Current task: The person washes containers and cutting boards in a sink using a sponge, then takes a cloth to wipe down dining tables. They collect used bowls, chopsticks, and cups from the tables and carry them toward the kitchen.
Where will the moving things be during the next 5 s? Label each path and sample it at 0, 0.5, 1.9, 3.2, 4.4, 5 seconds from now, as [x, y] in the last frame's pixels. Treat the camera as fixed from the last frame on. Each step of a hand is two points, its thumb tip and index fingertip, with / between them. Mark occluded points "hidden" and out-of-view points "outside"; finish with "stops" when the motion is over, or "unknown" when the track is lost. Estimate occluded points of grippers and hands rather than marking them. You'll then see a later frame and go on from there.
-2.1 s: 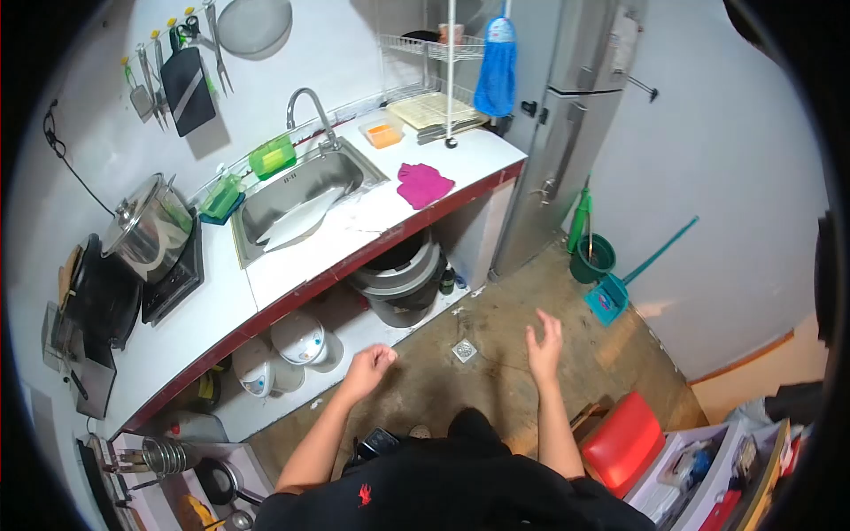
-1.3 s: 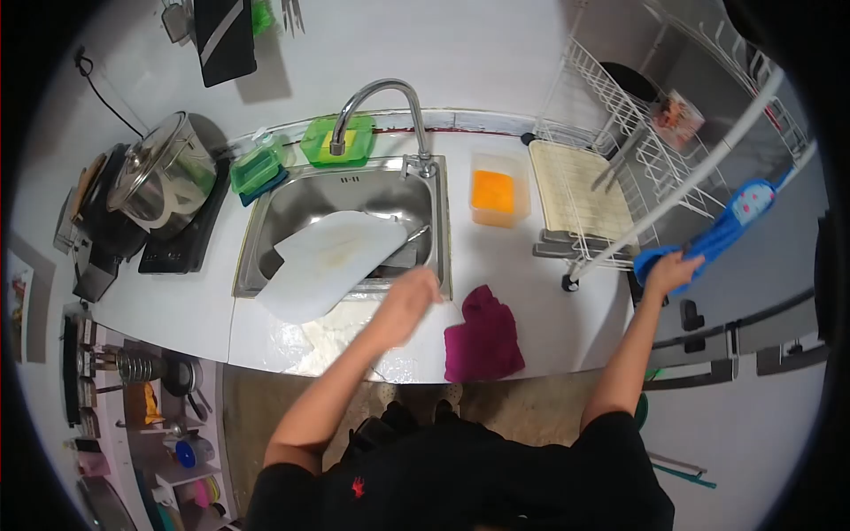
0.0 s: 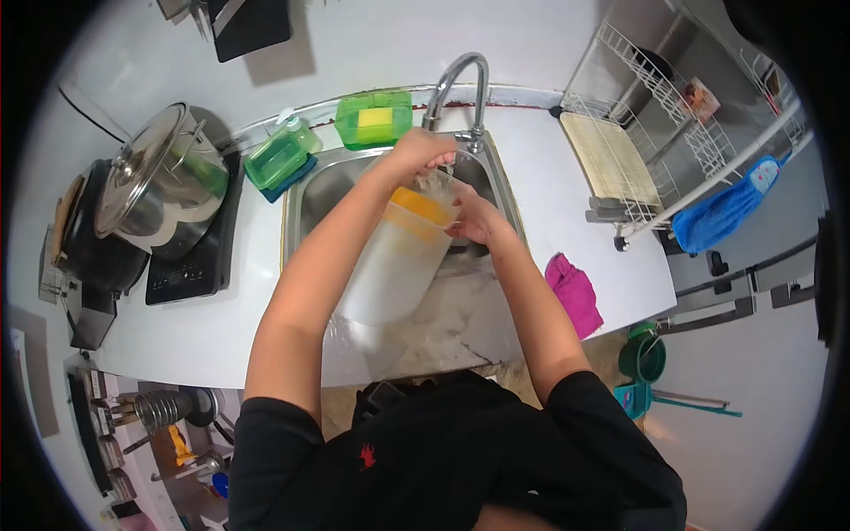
clear plastic container: [425, 207] [393, 198] [431, 192] [426, 193] [433, 178] [436, 208]
yellow and green sponge: [375, 117] [383, 115] [408, 183] [441, 211] [441, 201] [430, 209]
left hand: [458, 149]/[448, 161] [388, 114]/[378, 107] [405, 171]/[406, 169] [446, 226]/[444, 200] [434, 172]/[451, 184] [433, 206]/[431, 201]
right hand: [452, 192]/[447, 190] [393, 183]/[400, 166] [450, 167]/[448, 167] [433, 145]/[432, 152] [450, 164]/[424, 174] [456, 184]/[428, 190]

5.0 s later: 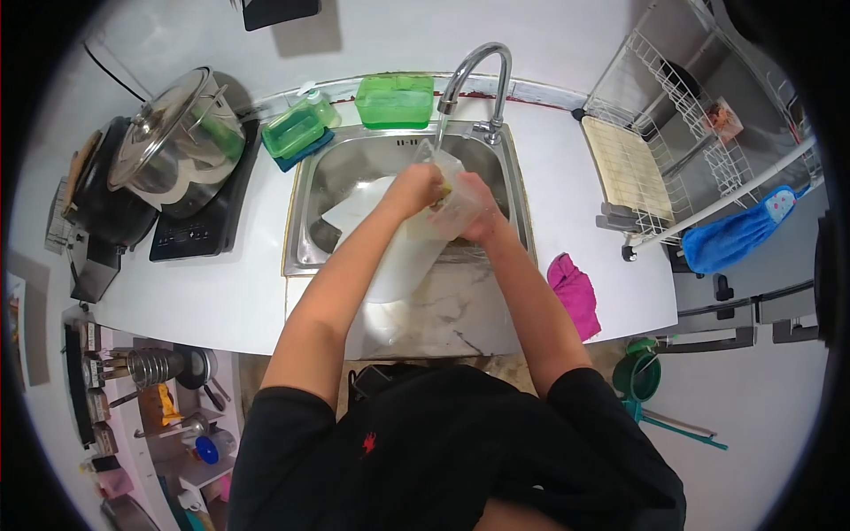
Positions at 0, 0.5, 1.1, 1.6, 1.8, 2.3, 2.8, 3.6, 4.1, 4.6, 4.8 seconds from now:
clear plastic container: [446, 192] [451, 189] [451, 190] [449, 180] [454, 168] [440, 181] [440, 193] [437, 176] [442, 179] [465, 185] [459, 194]
yellow and green sponge: [440, 194] [423, 196] [441, 208] [446, 165] [460, 181] [443, 173] [451, 182] [464, 198] [435, 183] [430, 193] [422, 176]
left hand: [442, 190]/[442, 185] [427, 206]/[429, 196] [444, 206]/[446, 199] [443, 143]/[459, 152] [455, 161]/[466, 169] [461, 182]/[454, 180] [478, 189]/[480, 184] [464, 206]/[468, 200] [438, 211]/[447, 188] [432, 210]/[433, 194] [445, 186]/[429, 174]
right hand: [467, 170]/[439, 173] [468, 168]/[444, 174] [473, 170]/[447, 175] [460, 161]/[456, 148] [469, 150]/[464, 146] [466, 148]/[440, 163] [469, 168]/[459, 173] [479, 157]/[468, 161] [482, 158]/[473, 164] [494, 159]/[477, 166] [493, 147]/[479, 149]

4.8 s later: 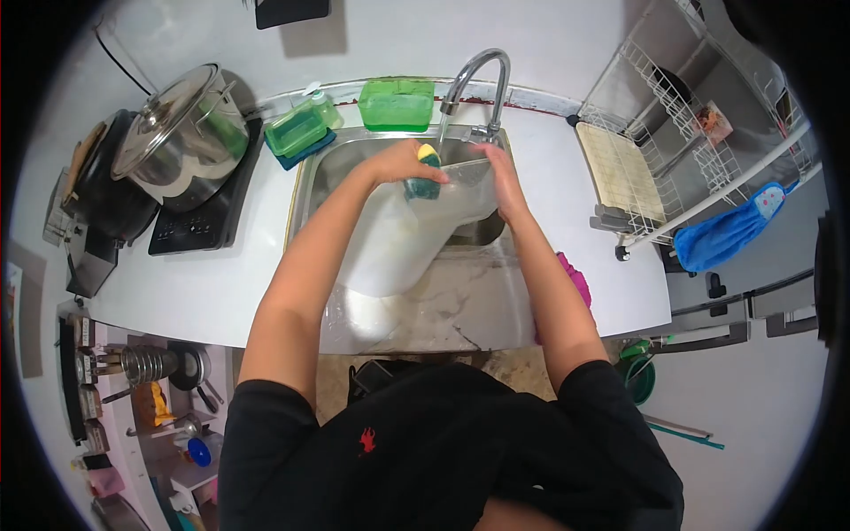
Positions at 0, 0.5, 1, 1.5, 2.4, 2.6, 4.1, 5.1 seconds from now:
clear plastic container: [458, 192] [460, 184] [447, 189] [443, 189] [410, 192] [409, 194] [399, 173] [434, 180]
yellow and green sponge: [424, 174] [472, 157] [447, 166] [421, 176] [433, 217] [435, 226] [413, 181] [467, 132]
left hand: [446, 183]/[430, 173] [468, 159]/[459, 159] [445, 155]/[445, 151] [417, 165]/[414, 168] [439, 222]/[438, 223] [433, 232]/[431, 233] [415, 172]/[425, 161] [458, 137]/[453, 135]
right hand: [491, 148]/[477, 150] [492, 145]/[478, 176] [483, 134]/[470, 166] [471, 184]/[463, 173] [441, 186]/[442, 176] [439, 186]/[440, 175] [415, 140]/[421, 143] [478, 133]/[461, 154]

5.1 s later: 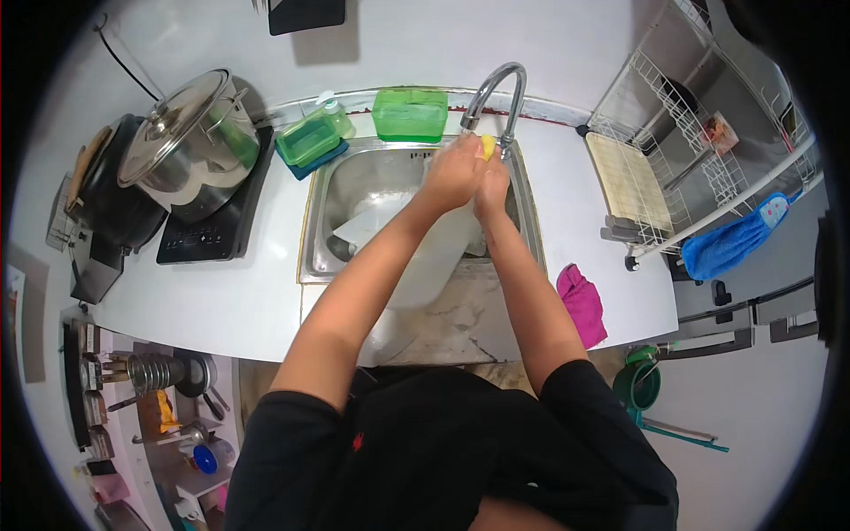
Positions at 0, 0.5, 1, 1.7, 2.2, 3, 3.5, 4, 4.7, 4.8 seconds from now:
clear plastic container: [452, 194] [471, 195] [463, 200] [469, 195] [472, 196] [454, 196] [453, 206] [452, 212] [427, 203] [418, 205]
yellow and green sponge: [486, 146] hidden hidden hidden hidden [462, 214] [471, 163] [421, 189] [419, 179] [416, 180]
left hand: [478, 152]/[472, 148] [463, 144]/[458, 151] [470, 146]/[461, 153] [435, 147]/[434, 153] [432, 140]/[433, 149] [463, 204]/[457, 196] [464, 171]/[470, 157] [421, 201]/[412, 191] [419, 178]/[405, 179] [413, 167]/[403, 174]
right hand: [496, 147]/[478, 167] [511, 151]/[498, 178] [500, 152]/[489, 175] [522, 151]/[509, 177] [521, 165]/[508, 176] [497, 176]/[484, 180] [475, 172]/[473, 176] [478, 197]/[480, 191] [417, 210]/[423, 197] [424, 188]/[429, 185]

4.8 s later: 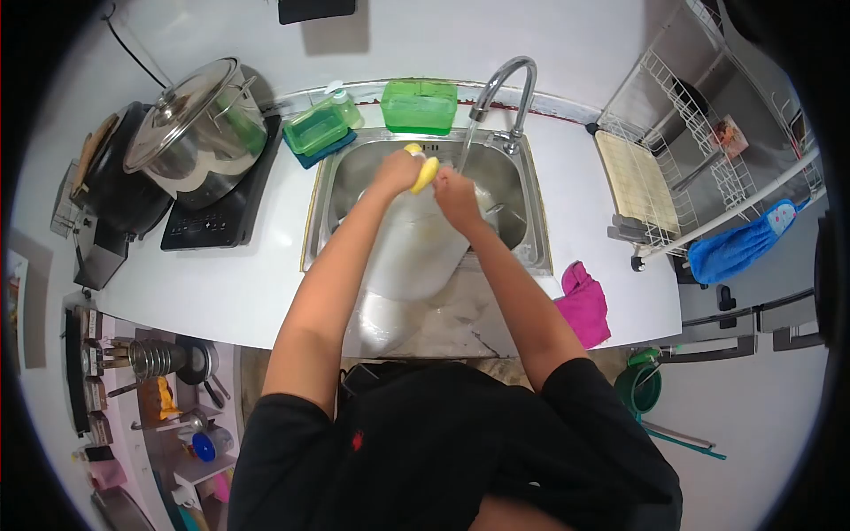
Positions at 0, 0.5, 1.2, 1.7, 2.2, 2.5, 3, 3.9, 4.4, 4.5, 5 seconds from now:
clear plastic container: [425, 196] [461, 195] [465, 187] [471, 183] [482, 178] [478, 175] [466, 181] [433, 174] [445, 207] [443, 197] [434, 199]
yellow and green sponge: [424, 171] [465, 152] [452, 175] [473, 147] [477, 149] [461, 140] [447, 155] [427, 178] [463, 159] [482, 162] [443, 131]
left hand: [421, 158]/[411, 165] [457, 164]/[462, 155] [469, 158]/[452, 168] [469, 140]/[459, 134] [472, 154]/[473, 149] [470, 126]/[466, 129] [465, 143]/[455, 152] [430, 186]/[424, 181] [476, 145]/[483, 139] [494, 149]/[500, 142] [441, 88]/[431, 88]
right hand: [431, 179]/[436, 176] [495, 156]/[476, 172] [488, 131]/[489, 160] [501, 137]/[491, 161] [517, 141]/[498, 164] [531, 141]/[511, 157] [480, 154]/[470, 178] [452, 141]/[449, 139] [483, 175]/[474, 174] [484, 174]/[472, 174] [487, 181]/[472, 181]

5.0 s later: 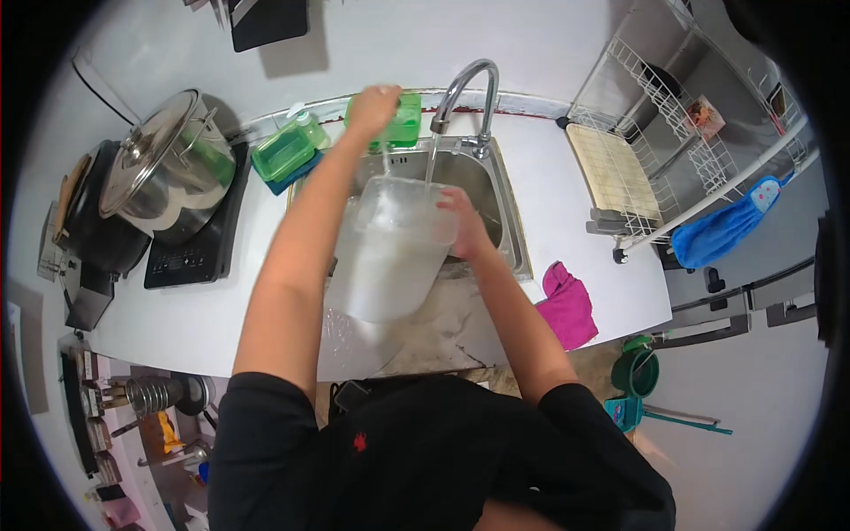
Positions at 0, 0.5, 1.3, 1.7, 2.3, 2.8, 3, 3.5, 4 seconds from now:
clear plastic container: [405, 215] [398, 192] [412, 216] [436, 208] [450, 174] [544, 159] [561, 140] [638, 138] hidden
yellow and green sponge: [408, 144] [371, 121] [371, 121] [371, 121] [371, 121] [371, 121] [371, 121] [371, 121] [382, 117]
left hand: [402, 101]/[392, 101] [446, 210]/[449, 206] [434, 172]/[437, 171] [435, 157]/[444, 162] [416, 156]/[432, 168] [447, 190]/[451, 191] [443, 184]/[447, 183] [438, 179]/[446, 174] [377, 105]/[378, 99]
right hand: [457, 191]/[442, 193] [458, 180]/[443, 177] [409, 174]/[417, 152] [415, 168]/[436, 142] [439, 195]/[473, 157] [544, 164]/[566, 128] [562, 146]/[585, 117] [627, 127]/[637, 117] [485, 192]/[489, 186]

